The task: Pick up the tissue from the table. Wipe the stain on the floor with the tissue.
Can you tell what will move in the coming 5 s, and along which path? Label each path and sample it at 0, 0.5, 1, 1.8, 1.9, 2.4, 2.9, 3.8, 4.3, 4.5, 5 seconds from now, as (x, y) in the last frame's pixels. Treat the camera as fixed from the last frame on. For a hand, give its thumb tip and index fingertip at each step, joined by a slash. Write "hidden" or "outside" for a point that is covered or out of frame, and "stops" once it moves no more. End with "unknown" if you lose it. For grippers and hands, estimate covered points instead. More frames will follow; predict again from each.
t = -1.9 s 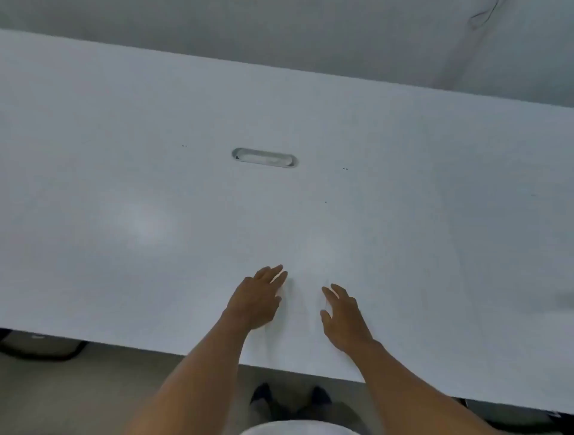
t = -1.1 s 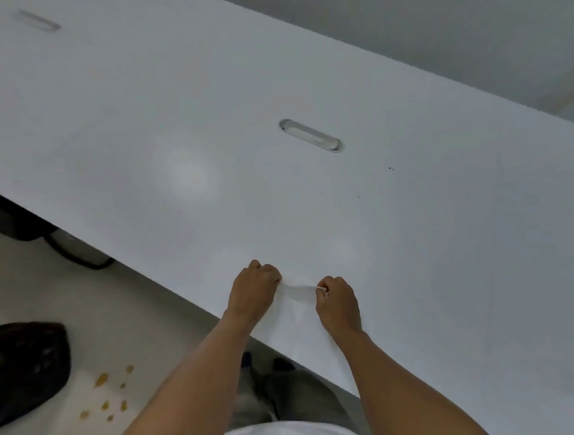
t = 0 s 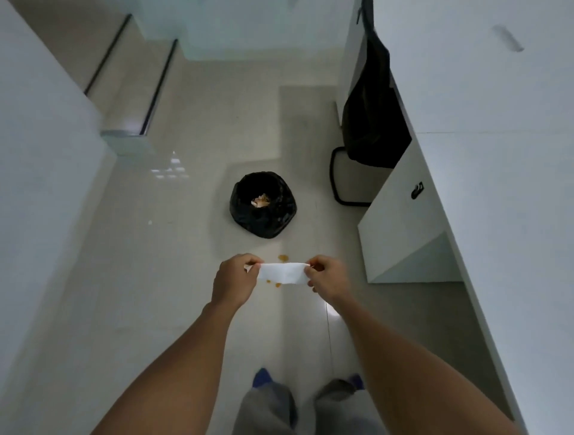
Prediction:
white paper tissue: (283, 273) (280, 260) (283, 264) (293, 271) (291, 272) (292, 272) (291, 272) (282, 281) (291, 278) (297, 274) (284, 256)
left hand: (256, 266)/(262, 264) (262, 257)/(264, 255) (272, 261)/(275, 261) (282, 273)/(286, 270) (282, 273)/(285, 272) (286, 279)/(286, 268) (275, 281)/(271, 269) (255, 301)/(235, 285) stops
right hand: (309, 271)/(304, 271) (296, 255)/(293, 256) (294, 263)/(291, 264) (302, 268)/(302, 264) (298, 269)/(300, 263) (286, 282)/(291, 270) (287, 281)/(291, 269) (272, 300)/(274, 283) (280, 294)/(284, 280) (287, 282)/(297, 269) (273, 266)/(281, 252)

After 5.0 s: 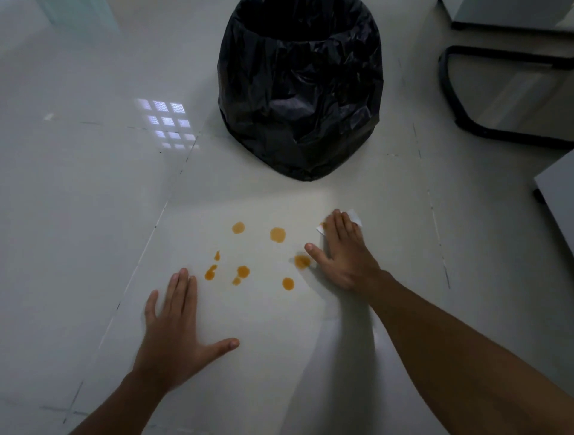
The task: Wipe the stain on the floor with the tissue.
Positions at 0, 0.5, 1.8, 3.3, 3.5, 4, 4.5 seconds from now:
white paper tissue: (339, 224) (310, 216) (209, 270) (294, 270) (297, 269) (276, 248) (270, 229)
left hand: (235, 341)/(192, 285) (235, 341)/(191, 285) (212, 346)/(170, 286) (217, 343)/(175, 286) stops
right hand: (307, 244)/(331, 213) (289, 243)/(311, 212) (206, 314)/(199, 273) (277, 316)/(296, 267) (279, 315)/(300, 266) (259, 290)/(279, 244) (254, 263)/(272, 226)

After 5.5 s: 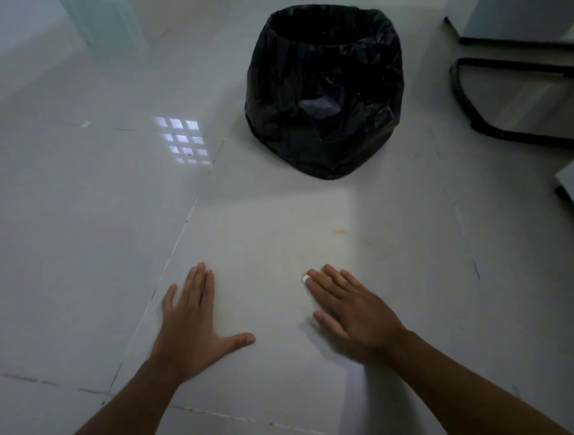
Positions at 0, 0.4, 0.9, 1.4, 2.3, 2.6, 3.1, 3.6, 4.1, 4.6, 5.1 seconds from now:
white paper tissue: (307, 279) (360, 232) (277, 255) (303, 304) (318, 298) (333, 296) (359, 294) (345, 301) (265, 269) (324, 228) (368, 291)
left hand: (252, 333)/(208, 277) (252, 334)/(209, 276) (252, 346)/(210, 276) (252, 343)/(209, 272) (254, 341)/(209, 270) (253, 341)/(210, 269) (256, 338)/(209, 271) (255, 336)/(210, 275) stops
right hand: (316, 310)/(309, 277) (344, 253)/(361, 229) (270, 289)/(268, 254) (303, 350)/(297, 301) (303, 352)/(308, 303) (356, 330)/(364, 287) (327, 343)/(337, 296) (343, 349)/(337, 299) (263, 304)/(257, 270) (331, 243)/(332, 223) (361, 324)/(369, 292)

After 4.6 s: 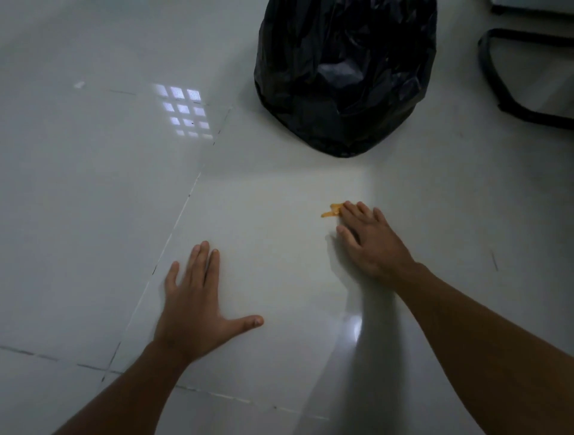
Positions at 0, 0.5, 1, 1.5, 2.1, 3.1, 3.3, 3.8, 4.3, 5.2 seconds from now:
white paper tissue: (335, 211) (379, 279) (340, 292) (412, 313) hidden (369, 272) (377, 274) (352, 274) (347, 274) (299, 239)
left hand: (260, 318)/(214, 254) (260, 317)/(213, 258) (258, 316)/(212, 259) (260, 317)/(212, 255) (259, 316)/(212, 257) (262, 316)/(213, 258) (261, 316)/(213, 257) (261, 315)/(213, 255) (261, 313)/(213, 255) (240, 258)/(216, 227)
right hand: (342, 227)/(343, 206) (371, 313)/(380, 280) (327, 329)/(337, 287) (408, 334)/(413, 293) (362, 350)/(372, 305) (342, 307)/(338, 273) (366, 302)/(369, 268) (343, 311)/(340, 281) (343, 323)/(342, 287) (319, 246)/(330, 217)

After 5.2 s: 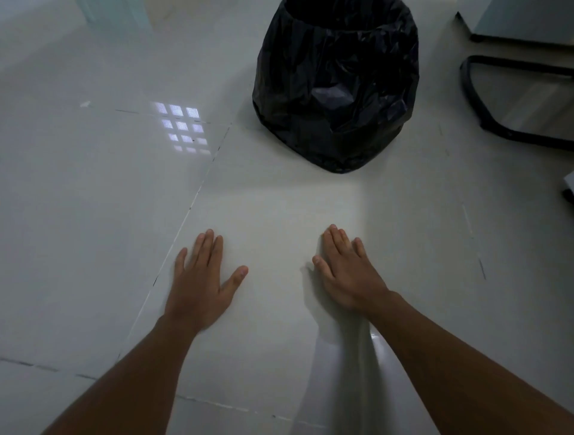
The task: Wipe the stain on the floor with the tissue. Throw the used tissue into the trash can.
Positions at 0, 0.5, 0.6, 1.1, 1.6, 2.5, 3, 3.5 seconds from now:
white paper tissue: (298, 249) (275, 232) (291, 237) hidden hidden (364, 293) (368, 242) (372, 116)
left hand: (241, 268)/(218, 238) (234, 264)/(219, 239) (236, 265)/(219, 239) (243, 270)/(217, 240) (243, 268)/(217, 238) (241, 265)/(216, 238) (278, 243)/(264, 221) (333, 98)/(320, 89)
right hand: (317, 257)/(327, 229) (280, 255)/(277, 236) (300, 261)/(296, 246) (343, 268)/(334, 242) (338, 273)/(332, 249) (370, 298)/(362, 291) (364, 246)/(356, 244) (368, 119)/(366, 115)

